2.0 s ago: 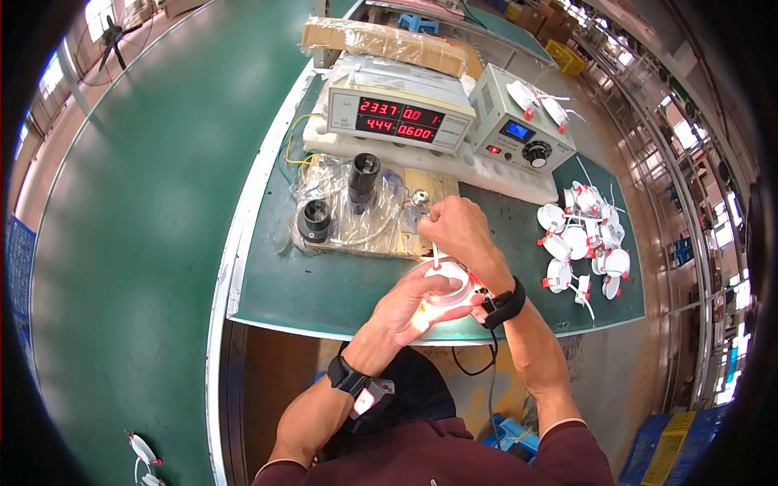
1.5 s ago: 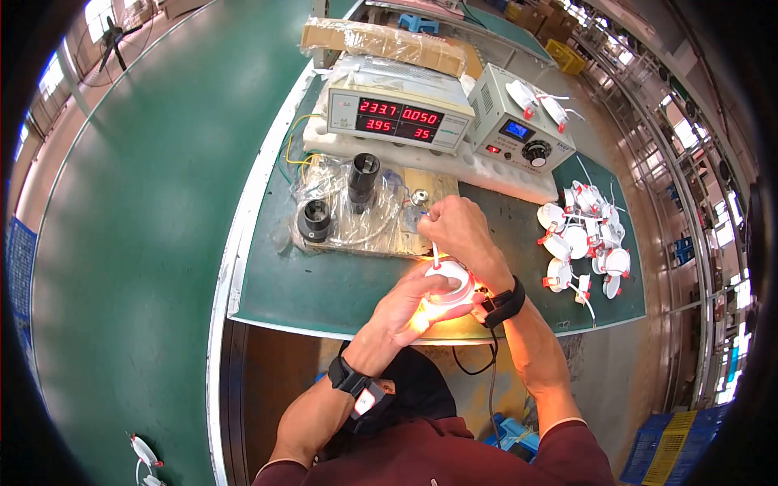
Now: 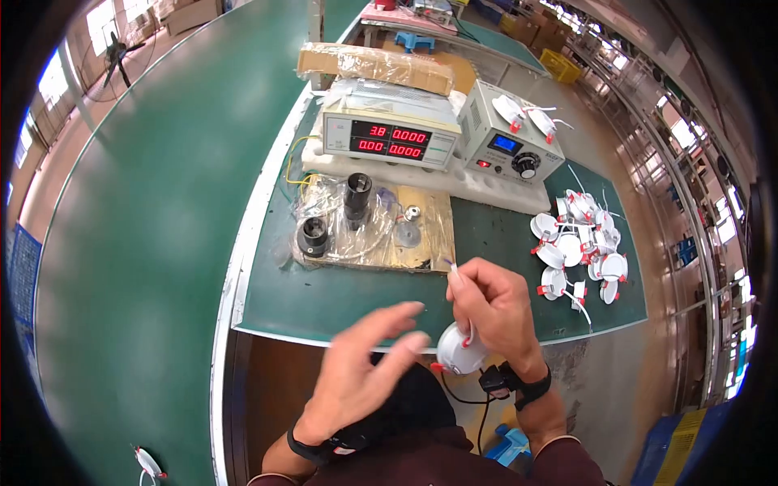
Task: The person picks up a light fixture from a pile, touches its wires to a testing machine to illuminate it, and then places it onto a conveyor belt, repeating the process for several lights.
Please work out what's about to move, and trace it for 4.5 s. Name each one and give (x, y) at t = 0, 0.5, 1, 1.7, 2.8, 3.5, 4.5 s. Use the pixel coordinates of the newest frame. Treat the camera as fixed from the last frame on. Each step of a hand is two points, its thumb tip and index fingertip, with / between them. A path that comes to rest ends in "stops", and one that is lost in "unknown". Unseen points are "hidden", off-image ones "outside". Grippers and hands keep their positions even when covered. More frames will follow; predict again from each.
white round downlight with red clips: (461, 350) (477, 394) (462, 391) (436, 360) (444, 286) (446, 287) hidden
left hand: (424, 340)/(420, 310) (452, 344)/(447, 359) (427, 331)/(440, 341) (446, 376)/(452, 336) (451, 289)/(452, 262) (454, 283)/(455, 262) (184, 409)/(141, 407)
right hand: (451, 280)/(448, 298) (462, 388)/(461, 386) (462, 364)/(455, 369) (429, 285)/(423, 306) (421, 235)/(441, 241) (424, 238)/(441, 242) (591, 295)/(579, 288)

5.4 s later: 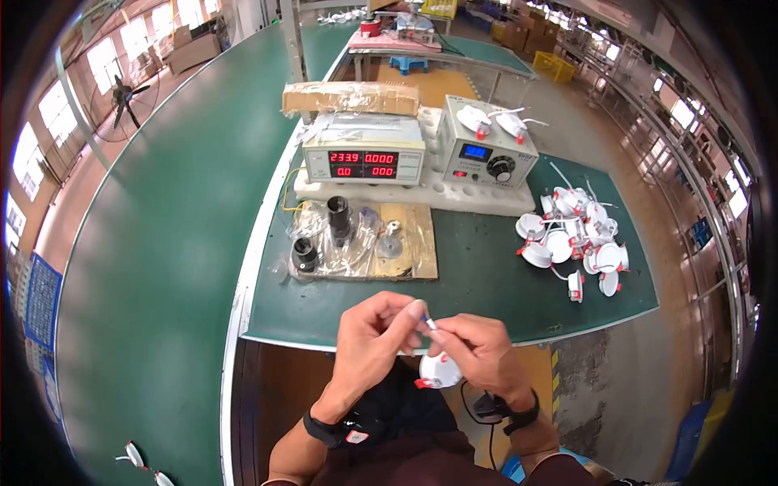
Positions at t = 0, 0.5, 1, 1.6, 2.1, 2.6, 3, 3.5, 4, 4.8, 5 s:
white round downlight with red clips: (440, 368) (437, 359) (442, 311) (435, 292) (431, 291) (202, 358) (154, 430) stops
white round downlight with red clips: (536, 254) (536, 254) (536, 254) (536, 254) (536, 254) (512, 280) (488, 305) (445, 356) (413, 384) (384, 388) (382, 384)
left hand: (416, 306)/(420, 311) (429, 350)/(434, 322) (434, 303)/(440, 287) (429, 284)/(437, 267) (433, 284)/(436, 270) (196, 346)/(198, 336) (196, 376)/(173, 367) (401, 302)/(398, 297) (372, 330)/(375, 334) (363, 342)/(366, 340) (378, 352)/(381, 338)
right hand: (437, 338)/(431, 332) (425, 288)/(415, 298) (400, 251)/(407, 265) (400, 243)/(409, 255) (400, 243)/(409, 254) (505, 243)/(526, 225) (501, 281)/(525, 261) (417, 316)/(418, 309) (393, 351)/(394, 356) (382, 335)/(379, 346) (392, 322)/(387, 333)

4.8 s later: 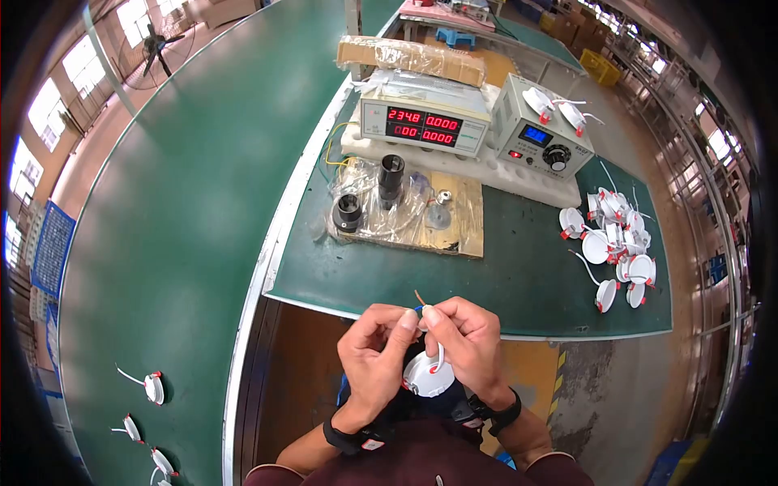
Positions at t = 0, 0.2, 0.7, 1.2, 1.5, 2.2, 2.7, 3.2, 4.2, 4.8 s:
white round downlight with red clips: (429, 373) (410, 371) (409, 378) (466, 284) (466, 269) (468, 272) (176, 359) (134, 351) stops
white round downlight with red clips: (605, 295) (605, 295) (605, 295) (605, 295) (605, 295) (605, 295) (608, 296) (493, 351) (458, 357) (461, 333)
left hand: (410, 318)/(413, 317) (423, 331)/(425, 316) (440, 380)/(450, 342) (474, 295)/(480, 265) (474, 275)/(481, 252) (476, 269)/(480, 252) (170, 341)/(159, 335) (466, 320)/(465, 294) (432, 293)/(436, 292) (471, 334)/(478, 310)
right hand: (434, 314)/(426, 325) (443, 301)/(434, 311) (452, 291)/(443, 302) (456, 220)/(463, 236) (452, 214)/(459, 228) (451, 210)/(456, 227) (587, 277)/(590, 267) (511, 308)/(505, 303) (454, 294)/(444, 303) (453, 250)/(450, 266)

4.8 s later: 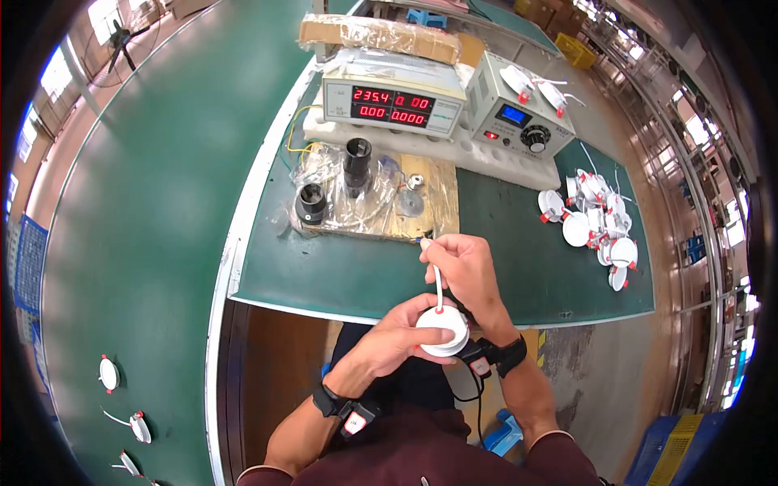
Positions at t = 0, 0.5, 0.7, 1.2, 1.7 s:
white round downlight with red clips: (441, 330) (445, 274) (443, 270) stops
left hand: (453, 335)/(458, 306) (461, 274)/(457, 257) (458, 265)/(455, 253) stops
right hand: (428, 243)/(425, 260) (423, 204)/(425, 218) stops

